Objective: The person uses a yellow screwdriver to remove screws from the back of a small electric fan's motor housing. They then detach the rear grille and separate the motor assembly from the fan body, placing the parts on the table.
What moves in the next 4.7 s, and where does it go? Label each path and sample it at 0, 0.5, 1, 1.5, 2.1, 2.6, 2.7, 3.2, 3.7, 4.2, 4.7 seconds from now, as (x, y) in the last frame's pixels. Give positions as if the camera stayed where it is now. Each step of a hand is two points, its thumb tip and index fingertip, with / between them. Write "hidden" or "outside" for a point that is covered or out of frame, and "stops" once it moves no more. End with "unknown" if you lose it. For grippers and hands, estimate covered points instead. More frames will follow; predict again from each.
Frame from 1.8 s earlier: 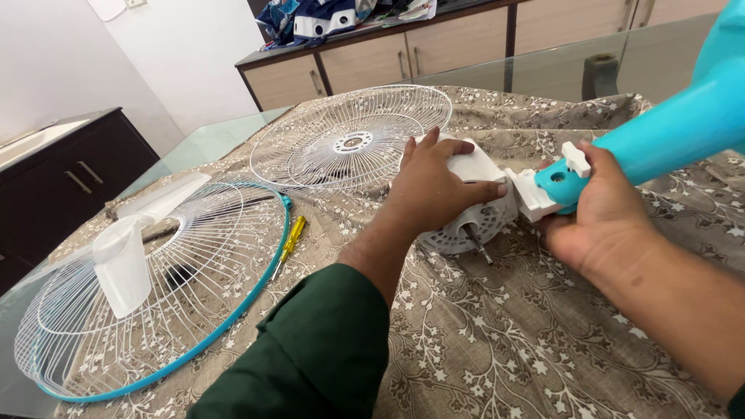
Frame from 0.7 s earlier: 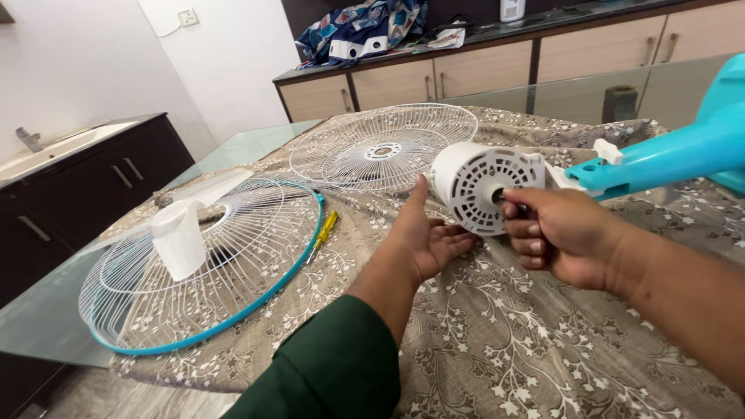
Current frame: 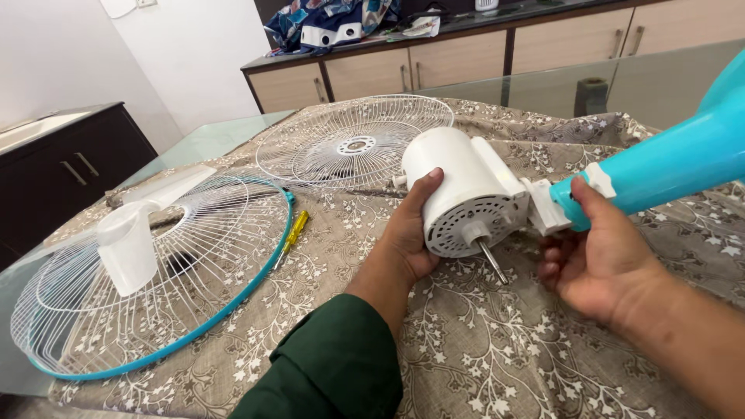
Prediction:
teal table fan body with white motor housing: (634, 177) (623, 168) (627, 164) (609, 174) (609, 174) (609, 174) (622, 165) stops
yellow screwdriver: (293, 235) (293, 235) (293, 235) (315, 239) (343, 243) (488, 230) (506, 222) (500, 231) (494, 224) (498, 218) (502, 220)
left hand: (437, 171)/(462, 182) (448, 169)/(465, 191) (415, 164)/(435, 174) (301, 239)/(302, 232) (326, 263)/(334, 247) (441, 231)/(441, 178) (441, 217)/(432, 146) (458, 201)/(452, 155) stops
right hand: (572, 183)/(554, 217) (559, 169)/(547, 192) (561, 155)/(544, 188) (464, 235)/(465, 251) (403, 273)/(404, 290) (511, 230)/(511, 260) (519, 223)/(534, 253) (512, 239)/(529, 265) (509, 240)/(509, 256) stops

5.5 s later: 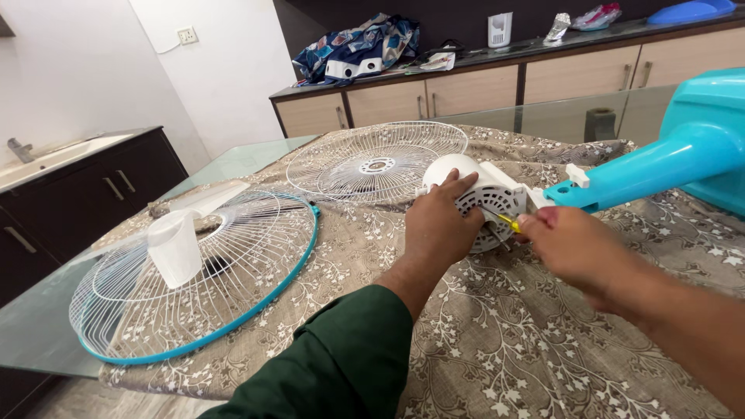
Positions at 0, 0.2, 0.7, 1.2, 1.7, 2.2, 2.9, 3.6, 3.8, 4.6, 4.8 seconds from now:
yellow screwdriver: (511, 222) (515, 223) (513, 226) (514, 220) (512, 223) (507, 226) (539, 252) (529, 237) (515, 227) (516, 225) (523, 227)
left hand: (477, 214)/(475, 175) (477, 214)/(475, 177) (475, 218)/(476, 177) (475, 222)/(474, 176) (472, 224)/(473, 174) (476, 231)/(467, 177) (470, 184)/(484, 166) (459, 172)/(484, 162) (459, 174)/(484, 162) (471, 166)/(454, 150) (482, 166)/(446, 147)
right hand: (518, 216)/(523, 240) (518, 233)/(535, 232) (528, 213)/(522, 250) (511, 227)/(531, 227) (520, 214)/(528, 244) (511, 230)/(524, 245) (543, 238)/(524, 255) (534, 233)/(526, 248) (518, 227)/(518, 237) (521, 226)/(523, 235) (529, 210)/(525, 230)

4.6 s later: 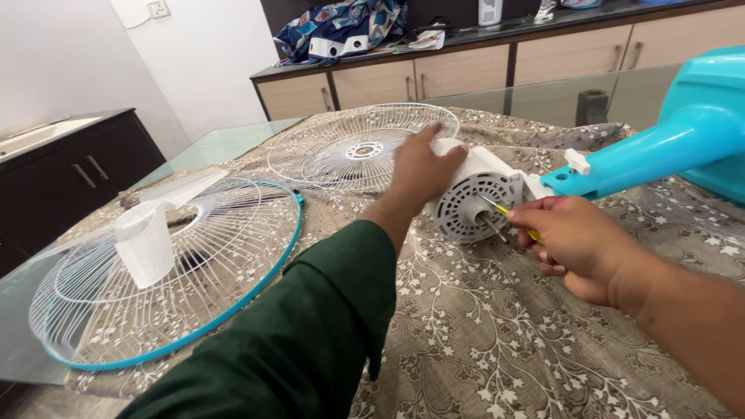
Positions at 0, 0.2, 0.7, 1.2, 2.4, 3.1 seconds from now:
yellow screwdriver: (506, 213) (513, 215) (515, 198) (525, 204) (513, 213) (519, 236)
left hand: (459, 150)/(441, 132) (470, 150)/(432, 130) (480, 145)/(436, 142) (478, 144)/(434, 142) (496, 189)/(488, 220) (501, 199)/(503, 216)
right hand: (512, 214)/(513, 224) (520, 197)/(516, 218) (514, 191)/(524, 212) (506, 204)/(529, 201) (518, 231)/(530, 199) (531, 221)/(516, 252)

